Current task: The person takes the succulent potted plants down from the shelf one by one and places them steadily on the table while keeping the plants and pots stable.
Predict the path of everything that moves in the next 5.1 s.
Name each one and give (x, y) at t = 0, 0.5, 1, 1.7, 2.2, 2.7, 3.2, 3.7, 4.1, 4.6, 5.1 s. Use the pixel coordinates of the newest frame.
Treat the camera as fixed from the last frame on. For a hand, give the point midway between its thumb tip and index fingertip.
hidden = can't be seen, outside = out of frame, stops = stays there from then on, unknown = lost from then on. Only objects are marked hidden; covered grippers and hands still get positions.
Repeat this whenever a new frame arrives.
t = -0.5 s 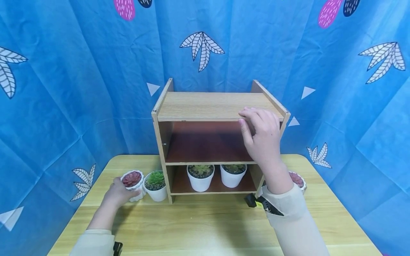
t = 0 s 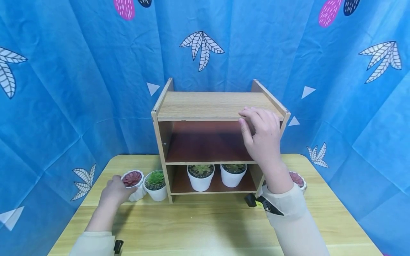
left hand: (123, 184) (127, 181) (133, 171) (146, 157) (158, 147) (173, 138) (188, 123) (194, 111) stops

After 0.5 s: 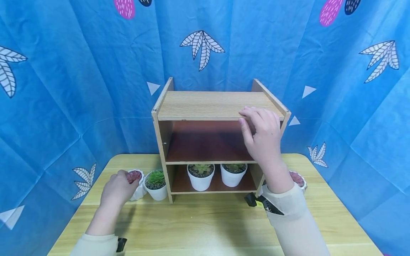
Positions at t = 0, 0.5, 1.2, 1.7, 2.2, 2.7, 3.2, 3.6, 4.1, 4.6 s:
left hand: (127, 180) (133, 170) (146, 156) (158, 146) (174, 138) (188, 123) (194, 111) stops

